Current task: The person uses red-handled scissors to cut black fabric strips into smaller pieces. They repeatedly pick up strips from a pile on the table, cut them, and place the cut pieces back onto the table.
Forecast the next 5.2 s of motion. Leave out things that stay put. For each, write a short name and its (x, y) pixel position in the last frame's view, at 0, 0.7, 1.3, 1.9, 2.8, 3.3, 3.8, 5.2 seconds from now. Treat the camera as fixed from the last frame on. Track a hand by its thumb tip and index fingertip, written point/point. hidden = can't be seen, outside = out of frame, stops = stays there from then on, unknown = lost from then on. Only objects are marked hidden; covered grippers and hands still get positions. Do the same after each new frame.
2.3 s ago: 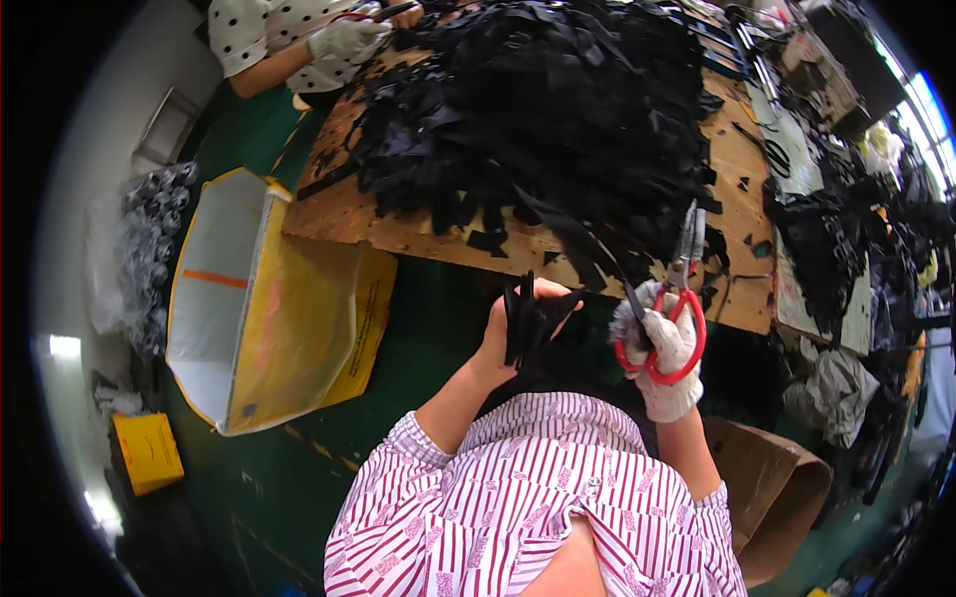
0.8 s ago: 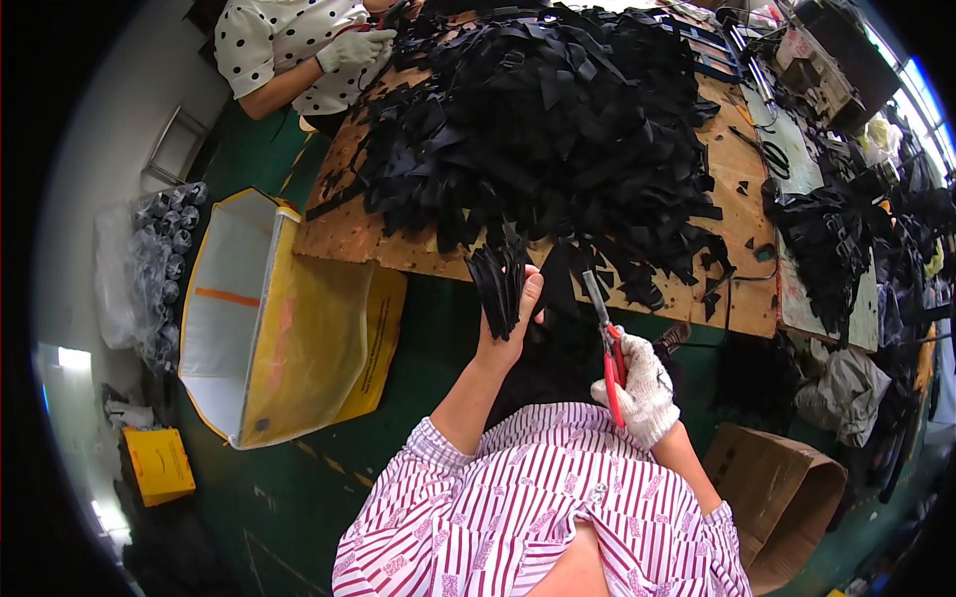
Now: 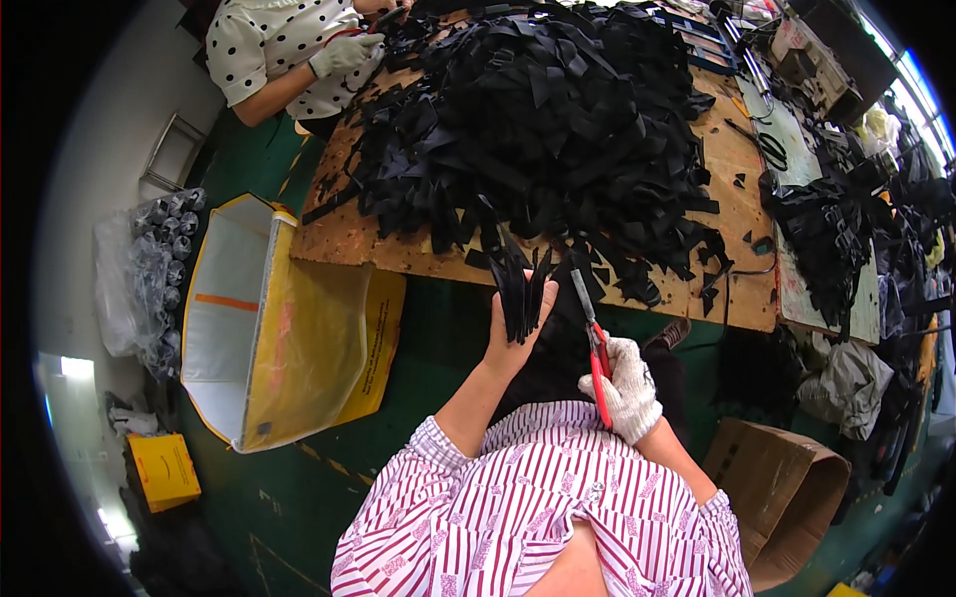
red-handled scissors: (595, 343) (595, 335) (624, 294) (644, 307) (646, 309) (635, 314) (624, 274) (606, 351)
bundle of black fabric strips: (518, 296) (527, 320) (585, 348) (288, 336) (422, 135) (340, 178) (513, 306) (531, 307)
left hand: (546, 293)/(543, 286) (519, 312)/(525, 294) (590, 347)/(590, 301) (343, 305)/(317, 281) (449, 138)/(445, 139) (354, 158)/(342, 161) (533, 288)/(531, 249) (565, 310)/(560, 328)
right hand: (579, 385)/(604, 349) (585, 377)/(598, 354) (605, 337)/(622, 302) (612, 335)/(635, 314) (616, 342)/(638, 321) (609, 347)/(628, 326) (594, 322)/(618, 286) (594, 397)/(613, 356)

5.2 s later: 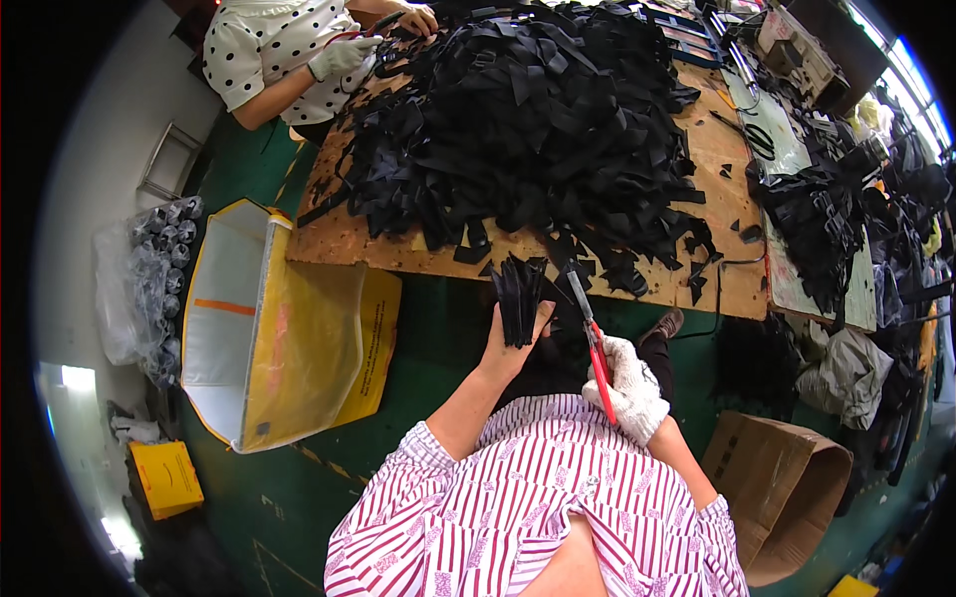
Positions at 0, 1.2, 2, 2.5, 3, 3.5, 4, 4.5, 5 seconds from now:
red-handled scissors: (595, 342) (593, 340) (624, 319) (621, 290) (624, 287) (618, 296) (634, 300) (621, 301) (620, 300)
bundle of black fabric strips: (518, 298) (529, 312) (523, 315) (556, 342) (534, 313) (582, 334) (402, 282) (395, 160) (331, 188)
left hand: (552, 301)/(547, 319) (552, 328)/(551, 306) (557, 317)/(550, 322) (563, 345)/(577, 316) (574, 325)/(581, 303) (571, 299)/(593, 316) (426, 254)/(425, 256) (404, 173)/(395, 173) (357, 180)/(353, 188)
right hand: (584, 388)/(602, 347) (583, 375)/(594, 353) (599, 354)/(611, 331) (594, 337)/(613, 305) (597, 332)/(618, 304) (601, 333)/(617, 304) (605, 324)/(623, 307) (595, 336)/(615, 317) (593, 339)/(612, 318)

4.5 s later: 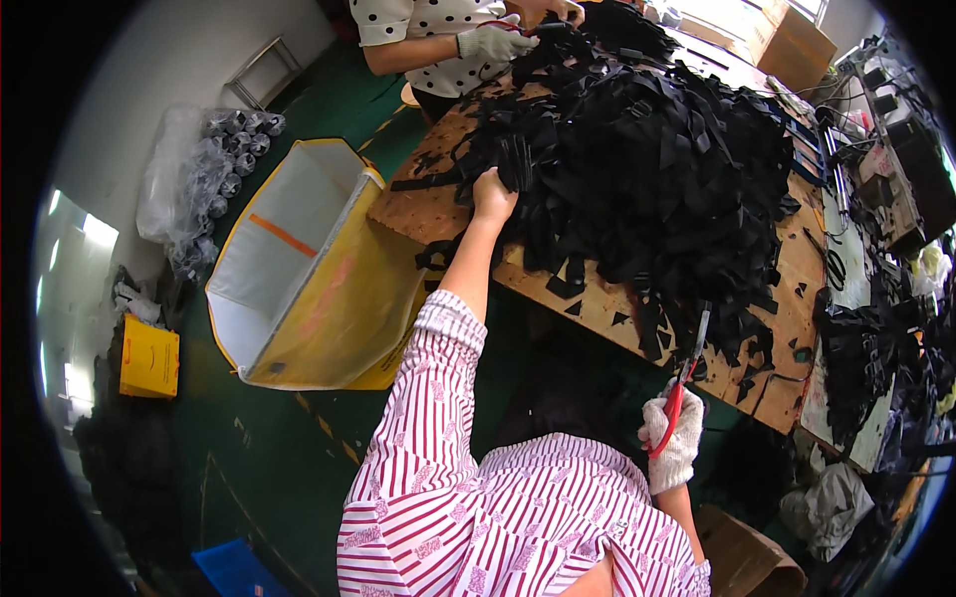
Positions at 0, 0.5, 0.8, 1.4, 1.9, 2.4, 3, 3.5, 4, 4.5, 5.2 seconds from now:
red-handled scissors: (683, 379) (682, 378) (689, 344) (733, 350) (717, 357) (679, 397) (649, 407) (648, 406) (647, 405) (666, 399) (668, 403)
bundle of black fabric strips: (512, 164) (449, 168) (501, 290) (592, 365) (630, 384) (575, 338) (585, 343) (594, 355) (597, 376) (586, 384) (547, 260)
left hand: (517, 181)/(507, 176) (479, 171)/(470, 176) (539, 263)/(534, 264) (574, 349)/(607, 347) (630, 354)/(655, 361) (611, 342)/(608, 338) (623, 349)/(622, 350) (606, 372)/(623, 357) (574, 361)/(597, 353) (568, 371)/(589, 360) (525, 245)/(537, 225)
right hand: (651, 402)/(671, 390) (647, 404)/(668, 391) (653, 378)/(673, 356) (698, 362)/(718, 339) (674, 383)/(690, 342) (648, 431)/(671, 406) (631, 445)/(651, 412) (628, 438)/(644, 415) (626, 435)/(643, 411) (645, 427)/(649, 418) (651, 426)/(652, 423)

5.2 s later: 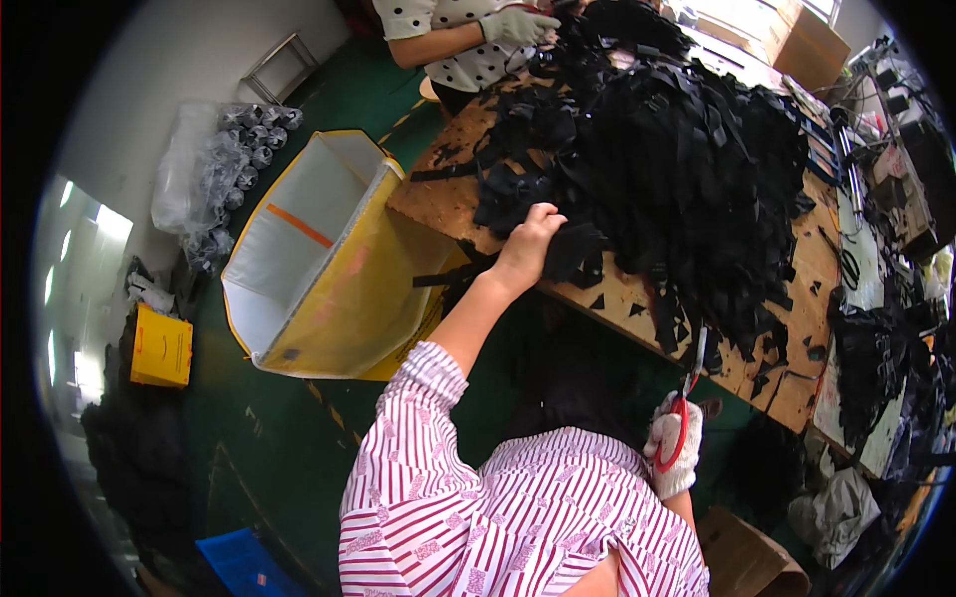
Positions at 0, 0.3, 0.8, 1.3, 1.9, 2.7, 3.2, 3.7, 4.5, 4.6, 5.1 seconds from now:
red-handled scissors: (684, 397) (690, 397) (683, 398) (676, 397) (643, 378) (642, 380) (642, 384) (640, 385) (678, 360) (682, 361) (737, 427)
bundle of black fabric strips: (569, 251) (573, 233) (511, 189) (393, 167) (559, 281) (587, 311) (591, 319) (587, 338) (627, 384) (628, 382) (678, 105)
left hand: (548, 235)/(560, 216) (548, 226)/(562, 211) (507, 198)/(502, 179) (383, 142)/(399, 135) (591, 297)/(587, 277) (614, 331)/(610, 314) (618, 341)/(617, 309) (601, 355)/(605, 326) (641, 375)/(652, 362) (640, 365)/(649, 356) (689, 150)/(700, 132)
right hand: (667, 420)/(667, 417) (670, 421)/(671, 421) (666, 422)/(668, 421) (658, 423)/(659, 420) (619, 418)/(650, 386) (622, 415)/(653, 387) (624, 415)/(649, 394) (626, 417)/(647, 397) (653, 392)/(677, 369) (656, 391)/(680, 370) (703, 437)/(724, 432)

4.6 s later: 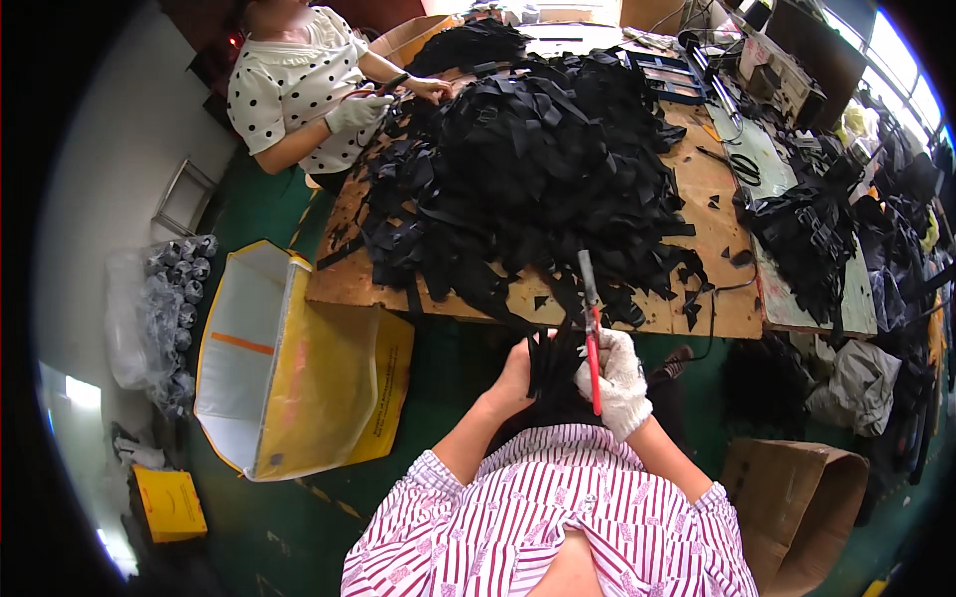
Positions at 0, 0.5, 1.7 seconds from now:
red-handled scissors: (592, 328) (683, 362) (781, 406)
bundle of black fabric strips: (551, 369) (411, 134) (856, 130)
left hand: (554, 350)/(561, 338) (435, 162)/(445, 141) (874, 169)/(864, 163)
right hand: (580, 366)/(595, 337) (652, 386)/(674, 372) (766, 399)/(769, 406)

